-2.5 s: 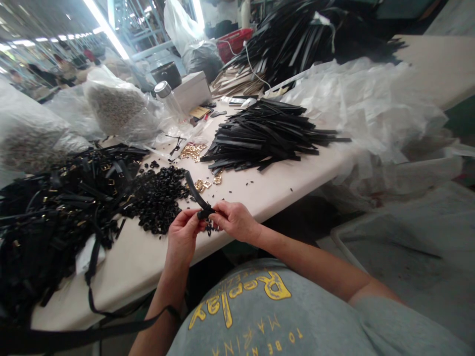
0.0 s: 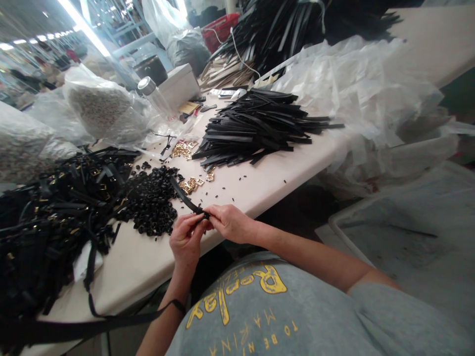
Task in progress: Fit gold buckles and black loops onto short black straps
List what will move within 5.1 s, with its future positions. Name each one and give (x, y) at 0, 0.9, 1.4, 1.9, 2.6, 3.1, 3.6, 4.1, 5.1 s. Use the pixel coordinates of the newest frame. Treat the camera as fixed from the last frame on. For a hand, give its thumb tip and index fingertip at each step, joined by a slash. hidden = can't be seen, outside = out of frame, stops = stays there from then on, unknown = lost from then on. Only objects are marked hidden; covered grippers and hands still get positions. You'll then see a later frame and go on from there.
short black strap with buckle: (190, 204) (187, 229) (179, 233) (180, 229) (175, 242) (194, 225) (162, 226) hidden hidden
left hand: (203, 221)/(202, 216) (210, 231)/(208, 223) (201, 231)/(198, 223) (209, 226)/(206, 220) (197, 228)/(201, 222) (202, 222)/(207, 218) (165, 222)/(176, 217) (11, 257)/(21, 250) (162, 237)/(162, 229)
right hand: (208, 221)/(205, 225) (211, 231)/(211, 234) (211, 227)/(208, 232) (211, 224)/(213, 228) (210, 225)/(212, 229) (208, 225)/(213, 232) (207, 210)/(205, 202) (226, 182)/(225, 179) (242, 158)/(243, 159)

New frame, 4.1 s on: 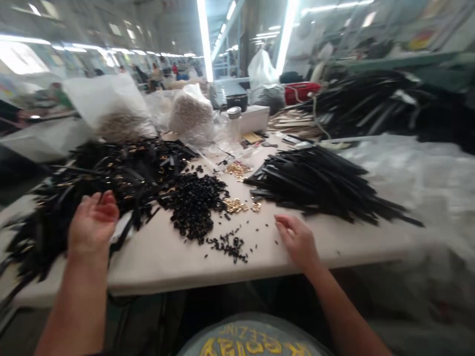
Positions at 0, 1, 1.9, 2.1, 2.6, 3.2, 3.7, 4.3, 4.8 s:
short black strap: hidden hidden hidden hidden hidden hidden (280, 206) (259, 226) (224, 265)
small black loop: hidden hidden hidden (238, 236) (232, 238) (209, 235) (206, 234) (199, 245) (193, 255)
left hand: (98, 198)/(108, 197) (207, 246)/(205, 236) (225, 249)/(223, 239) (237, 244)/(232, 234) (233, 243)/(227, 236) (210, 241)/(209, 234) (211, 238)/(210, 234) (167, 227)/(167, 220) (192, 251)/(195, 244)
right hand: (282, 223)/(278, 218) (299, 205)/(297, 206) (237, 238)/(239, 238) (237, 238)/(239, 237) (269, 208)/(268, 200) (291, 193)/(290, 193) (291, 200)/(289, 201) (273, 234)/(270, 232) (241, 268)/(238, 270)

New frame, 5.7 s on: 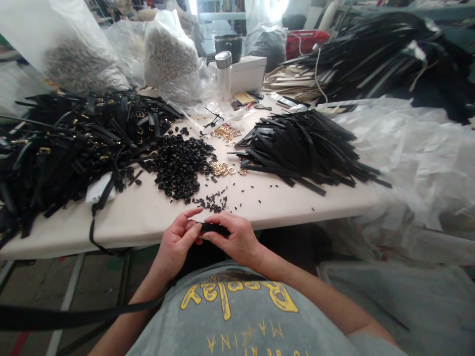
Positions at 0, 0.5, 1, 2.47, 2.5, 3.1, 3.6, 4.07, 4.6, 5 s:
short black strap: (215, 229) (214, 227) (216, 225) (222, 207) (222, 208) (216, 222) (232, 205) (230, 204) (233, 204) (222, 200)
small black loop: (201, 227) (208, 226) (206, 224) (211, 203) (211, 203) (209, 221) hidden hidden hidden hidden
small black loop: hidden hidden hidden hidden hidden hidden hidden hidden (193, 179) (204, 198)
left hand: (199, 223)/(200, 210) (207, 231)/(211, 226) (203, 226)/(207, 228) (209, 203)/(203, 207) (210, 205)/(204, 208) (207, 221)/(203, 219) (176, 189)/(176, 187) (198, 181)/(199, 184) (196, 176)/(193, 178) (203, 197)/(198, 199)
right hand: (204, 234)/(205, 226) (212, 228)/(215, 230) (210, 226)/(210, 225) (220, 206)/(220, 211) (220, 208)/(221, 213) (216, 223)/(219, 228) (226, 205)/(227, 207) (226, 206)/(227, 206) (227, 205)/(228, 205) (216, 201)/(217, 202)

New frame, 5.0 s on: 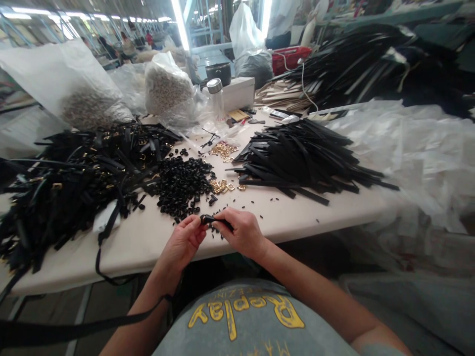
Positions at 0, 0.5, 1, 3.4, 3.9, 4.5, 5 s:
short black strap: (221, 222) (217, 238) (222, 242) hidden (229, 263) (235, 289) (236, 293)
small black loop: (204, 220) (210, 238) (215, 242) hidden hidden hidden hidden
left hand: (202, 219)/(198, 221) (212, 243)/(210, 238) (214, 244)/(213, 242) (151, 242)/(158, 236) (206, 265)/(209, 266) (228, 287)/(223, 263) (233, 292)/(226, 264)
right hand: (215, 223)/(217, 224) (217, 240)/(216, 240) (218, 245)/(216, 242) unknown

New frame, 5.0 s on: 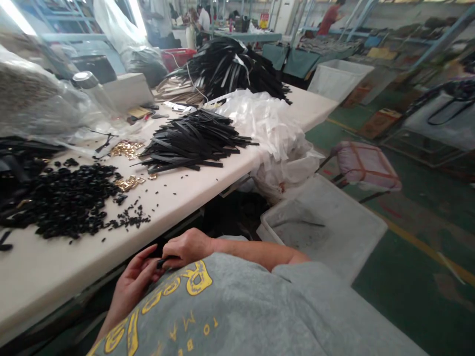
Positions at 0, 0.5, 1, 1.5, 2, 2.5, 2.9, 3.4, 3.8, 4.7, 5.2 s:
short black strap: (166, 262) (176, 254) (179, 256) (184, 246) (186, 242) (191, 234) (189, 232) (129, 214) (123, 216) (132, 235) (133, 236)
gold buckle: hidden hidden hidden hidden hidden hidden (116, 172) (97, 212) (109, 220) (114, 242) (136, 236)
left hand: (158, 261)/(156, 247) (169, 261)/(171, 256) (170, 266)/(172, 263) outside (90, 207)/(92, 208) (147, 178)/(149, 182) (118, 169)/(122, 176) (79, 210)/(92, 216) (103, 226)/(103, 226) (111, 240)/(113, 238) (135, 240)/(130, 240)
right hand: (166, 265)/(168, 259) (173, 257)/(178, 258) (175, 260)/(182, 260) (179, 250)/(183, 252) (183, 243)/(186, 246) (186, 237)/(188, 239) (184, 234)/(187, 236) (119, 221)/(128, 222) (112, 220)/(122, 221) (133, 239)/(128, 237) (140, 238)/(140, 244)

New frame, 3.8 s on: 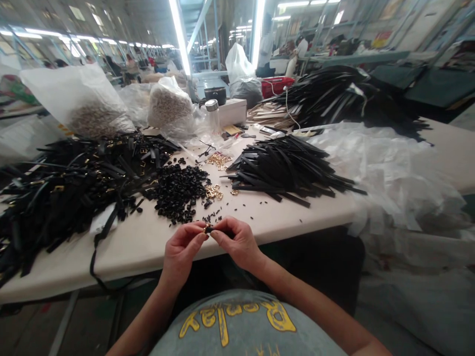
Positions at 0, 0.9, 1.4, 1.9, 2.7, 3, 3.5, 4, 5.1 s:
short black strap: (217, 231) (216, 251) (215, 251) (214, 256) (215, 259) (220, 254) (224, 253) (227, 227) (225, 239)
gold buckle: (206, 229) (203, 250) (217, 252) (219, 253) (219, 258) (215, 253) (219, 254) (214, 226) (222, 237)
left hand: (203, 234)/(201, 233) (203, 249)/(201, 244) (216, 256)/(210, 252) (216, 262)/(213, 259) (220, 264)/(220, 256) (218, 256)/(219, 251) (222, 257)/(226, 251) (214, 231)/(209, 223) (217, 244)/(217, 240)
right hand: (211, 233)/(215, 235) (217, 256)/(213, 251) (221, 257)/(219, 263) (224, 258)/(223, 263) (223, 261)/(224, 265) (225, 255)/(230, 257) (228, 252)/(234, 256) (233, 236)/(228, 239) (222, 243)/(220, 245)

